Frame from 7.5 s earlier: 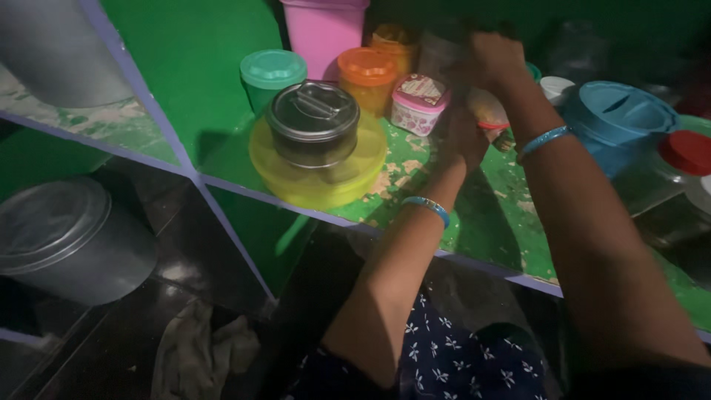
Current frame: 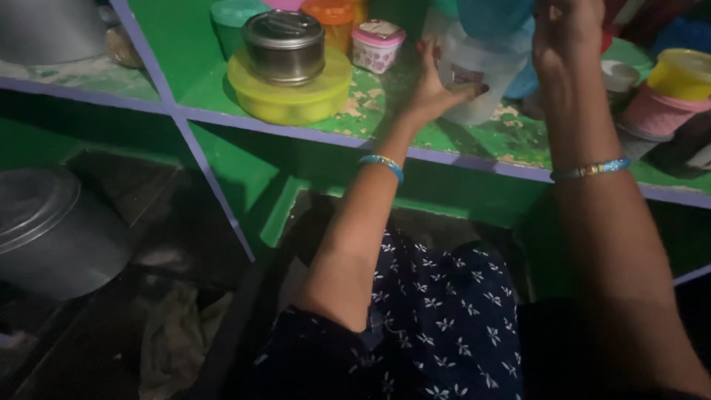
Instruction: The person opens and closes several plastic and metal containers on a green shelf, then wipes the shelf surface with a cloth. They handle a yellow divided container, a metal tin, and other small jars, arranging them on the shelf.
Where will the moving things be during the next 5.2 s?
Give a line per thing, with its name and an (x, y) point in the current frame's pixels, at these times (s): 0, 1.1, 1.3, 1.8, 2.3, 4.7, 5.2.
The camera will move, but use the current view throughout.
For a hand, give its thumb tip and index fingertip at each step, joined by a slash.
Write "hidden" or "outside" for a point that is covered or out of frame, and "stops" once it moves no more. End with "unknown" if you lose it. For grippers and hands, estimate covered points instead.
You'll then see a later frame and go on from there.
large clear plastic jar with label: (480, 76) (474, 77) (476, 78) (476, 91) (477, 82) (473, 87) (475, 82)
round blue jar lid: (494, 16) (499, 25) (498, 32) (498, 32) (498, 32) (480, 49) (478, 35)
left hand: (479, 92)/(430, 39) (479, 99)/(447, 40) (479, 99)/(442, 45) (478, 106)/(443, 52) (478, 104)/(453, 50) (477, 104)/(458, 54) (477, 97)/(469, 64)
right hand: outside (520, 53)/(556, 29) (517, 70)/(562, 43) (533, 78)/(558, 55) (537, 52)/(549, 34) (473, 56)/(483, 37) (456, 49)/(472, 16)

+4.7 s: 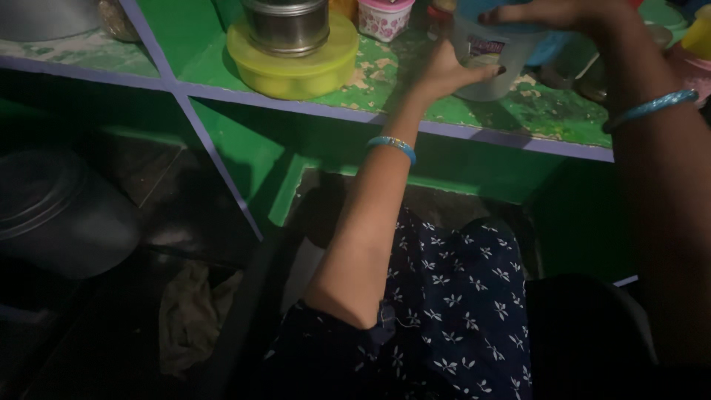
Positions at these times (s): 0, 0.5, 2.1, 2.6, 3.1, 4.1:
large clear plastic jar with label: (491, 56) (493, 49) (484, 56) (494, 56) (479, 67) (494, 70)
round blue jar lid: (500, 11) outside hidden (504, 6) (500, 12) (509, 30)
left hand: (494, 74)/(476, 18) (495, 66)/(487, 29) (497, 73)/(465, 9) (492, 67)/(484, 20) (490, 74)/(445, 18) (488, 75)/(481, 35)
right hand: (493, 20)/outside (475, 13)/outside unknown

